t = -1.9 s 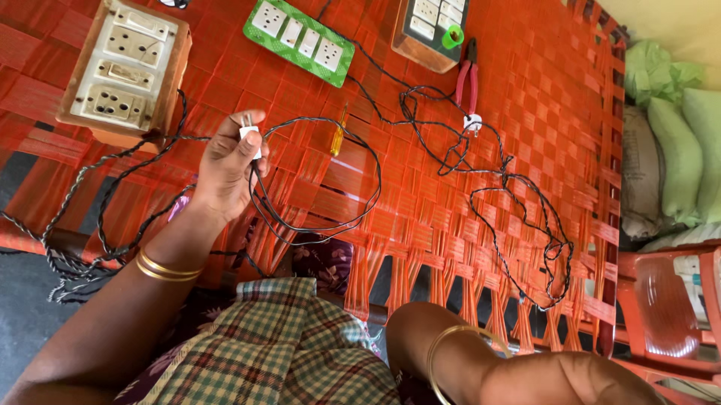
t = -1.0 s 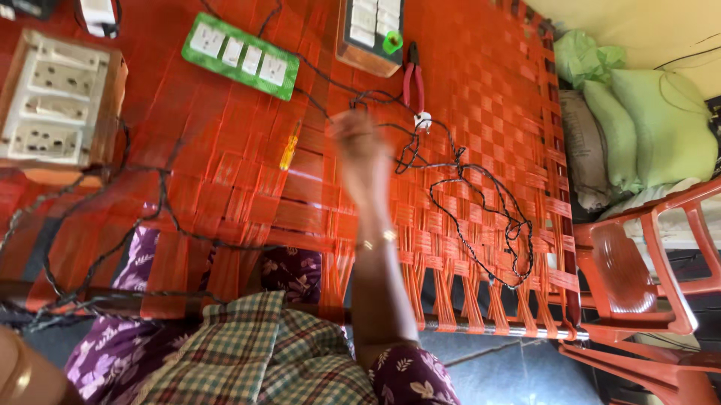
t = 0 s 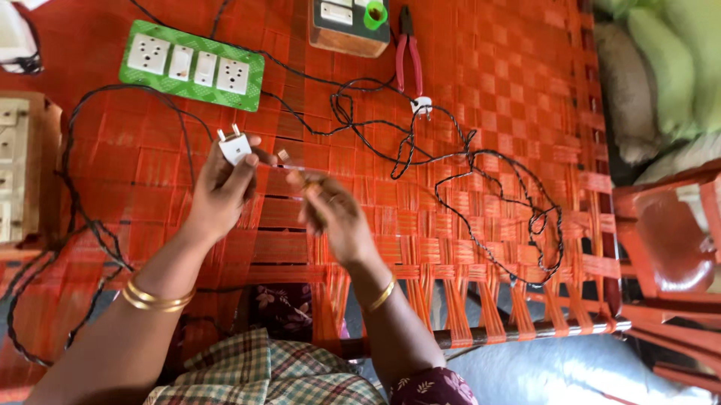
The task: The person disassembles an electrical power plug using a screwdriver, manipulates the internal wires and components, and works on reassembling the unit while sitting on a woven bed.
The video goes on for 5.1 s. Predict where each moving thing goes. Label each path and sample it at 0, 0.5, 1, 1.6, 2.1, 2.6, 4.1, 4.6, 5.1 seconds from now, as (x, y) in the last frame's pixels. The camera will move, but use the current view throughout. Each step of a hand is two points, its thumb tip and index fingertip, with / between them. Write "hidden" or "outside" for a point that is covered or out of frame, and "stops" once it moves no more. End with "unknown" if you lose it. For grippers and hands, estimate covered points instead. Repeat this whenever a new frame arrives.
white two-pin plug with black cord: (234, 149) (246, 154) (243, 170) (258, 175) (259, 174) (269, 176) (251, 171) stops
yellow-handled tester screwdriver: (304, 178) (289, 215) (293, 231) (292, 233) (289, 229) (294, 230) (281, 223) stops
left hand: (250, 159)/(253, 140) (218, 143)/(262, 145) (207, 161)/(259, 172) (229, 167)/(270, 179) (235, 169)/(268, 181) (261, 177)/(275, 187) (227, 157)/(261, 178) (232, 162)/(262, 180) (233, 165)/(261, 182)
right hand: (315, 189)/(297, 181) (298, 200)/(275, 202) (297, 212)/(273, 206) (293, 211)/(263, 202) (291, 214)/(270, 197) (299, 204)/(272, 194) (290, 207)/(258, 206) (287, 205)/(257, 198) (287, 205)/(262, 195)

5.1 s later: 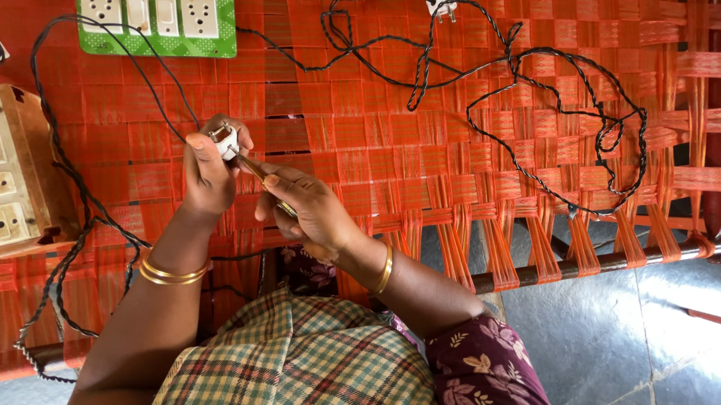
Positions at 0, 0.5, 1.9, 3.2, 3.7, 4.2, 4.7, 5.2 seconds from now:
white two-pin plug with black cord: (225, 143) (235, 142) (228, 144) (231, 145) (236, 141) (238, 140) (234, 135) (223, 125)
yellow-handled tester screwdriver: (274, 191) (279, 186) (277, 189) (266, 187) (270, 178) (271, 168) (275, 162) (240, 139)
left hand: (188, 144)/(245, 147) (208, 144)/(251, 149) (199, 154)/(245, 148) (199, 144)/(245, 151) (217, 142)/(248, 151) (215, 135)/(249, 153) (200, 127)/(248, 147) (181, 101)/(240, 124)
right hand: (272, 174)/(247, 164) (279, 174)/(252, 163) (276, 175)/(246, 165) (264, 182)/(254, 159) (263, 173)/(254, 154) (269, 182)/(254, 156) (268, 170)/(259, 139) (230, 137)/(240, 136)

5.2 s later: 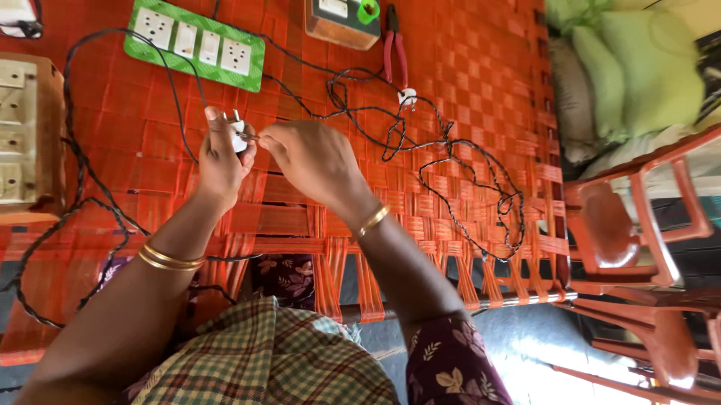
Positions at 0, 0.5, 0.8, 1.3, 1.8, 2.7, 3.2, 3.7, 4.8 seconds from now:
white two-pin plug with black cord: (238, 135) (229, 124) (215, 110) (220, 116) (222, 121) (229, 122) (234, 126) (241, 126) (226, 120)
yellow-handled tester screwdriver: (270, 142) (255, 128) (244, 118) (223, 99) (213, 120) (240, 112) (232, 110) hidden (256, 119)
left hand: (209, 108)/(250, 138) (192, 96)/(241, 127) (220, 91)/(235, 124) (180, 92)/(232, 121) (177, 99)/(235, 123) (189, 97)/(239, 120) (194, 101)/(240, 122) (205, 101)/(252, 125) (183, 99)/(242, 123)
right hand: (264, 138)/(269, 140) (241, 125)/(251, 127) (229, 112)/(228, 110) (201, 95)/(213, 73) (216, 134)/(209, 122) (231, 107)/(258, 99) (227, 115)/(242, 105) (224, 114)/(220, 111) (243, 124)/(271, 121)

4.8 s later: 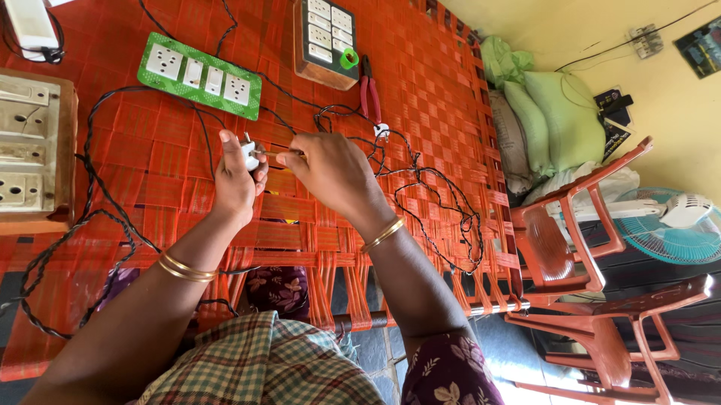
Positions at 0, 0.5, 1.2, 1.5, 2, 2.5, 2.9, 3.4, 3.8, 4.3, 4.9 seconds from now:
white two-pin plug with black cord: (249, 155) (250, 156) (252, 157) (249, 156) (250, 157) (257, 150) (265, 153) (268, 155) (268, 152) (285, 152) (285, 148)
yellow-handled tester screwdriver: (290, 155) (283, 156) (275, 159) (284, 155) (297, 149) (309, 145) (284, 169) (288, 171) (291, 167) (304, 160) (303, 165)
left hand: (220, 132)/(259, 160) (221, 133)/(260, 158) (225, 133)/(260, 161) (222, 133)/(257, 162) (225, 133)/(257, 159) (224, 128)/(269, 141) (239, 137)/(279, 142) (240, 137)/(278, 135) (247, 138)/(279, 135) (274, 154)/(283, 143) (277, 156)/(279, 152)
right hand: (280, 157)/(299, 159) (278, 162)/(285, 154) (271, 165)/(282, 162) (272, 166)/(281, 164) (273, 155)/(277, 158) (295, 147)/(298, 143) (273, 169)/(276, 147) (270, 172)/(278, 147) (269, 167)/(274, 159) (298, 162)/(292, 164) (286, 163)/(295, 152)

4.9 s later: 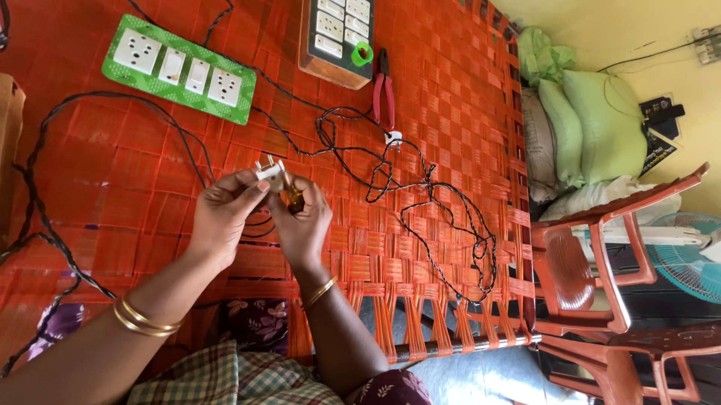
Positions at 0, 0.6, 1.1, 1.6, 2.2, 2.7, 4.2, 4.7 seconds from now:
white two-pin plug with black cord: (272, 174) (259, 181) (252, 179) (223, 163) (227, 160) (230, 158) (229, 161) (231, 164)
yellow-handled tester screwdriver: (292, 195) (278, 196) (273, 202) (260, 198) (245, 200) (245, 211) (249, 186) (245, 186)
left hand: (261, 184)/(265, 179) (219, 166)/(260, 167) (254, 186)/(264, 173) (227, 168)/(231, 150) (230, 168)/(231, 152) (230, 168)/(235, 149) (227, 171)/(232, 155) (232, 173)/(234, 157)
right hand: (272, 192)/(283, 179) (257, 196)/(269, 180) (265, 201)/(272, 175) (262, 202)/(263, 178) (260, 198)/(246, 181) (264, 195)/(244, 180) (269, 200)/(260, 180) (260, 193)/(258, 185)

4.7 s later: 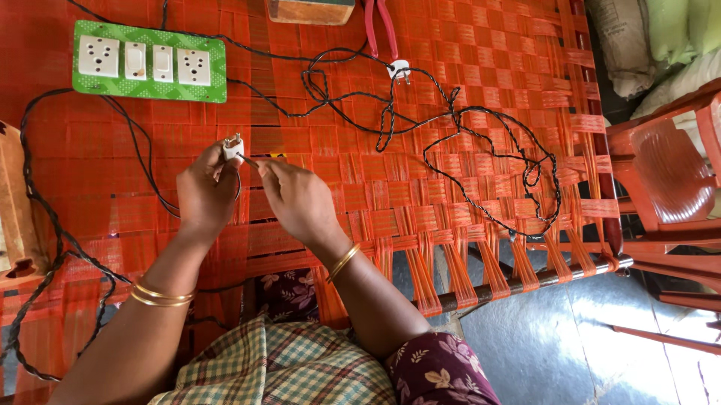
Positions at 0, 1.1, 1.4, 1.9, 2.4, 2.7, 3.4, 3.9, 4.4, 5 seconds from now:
yellow-handled tester screwdriver: (260, 166) (338, 159) (338, 159) (338, 159) (338, 159) (338, 159) (338, 159) (317, 159) (295, 180) (297, 149)
left hand: (236, 158)/(234, 141) (235, 156)/(240, 147) (245, 162)/(248, 150) (243, 162)/(246, 151) (241, 162)/(244, 152) (238, 163)/(243, 155) (238, 161)/(244, 152) (240, 159)/(245, 150) (240, 159)/(244, 149) (240, 158)/(241, 145)
right hand: (261, 173)/(260, 165) (279, 240)/(265, 217) outside unknown

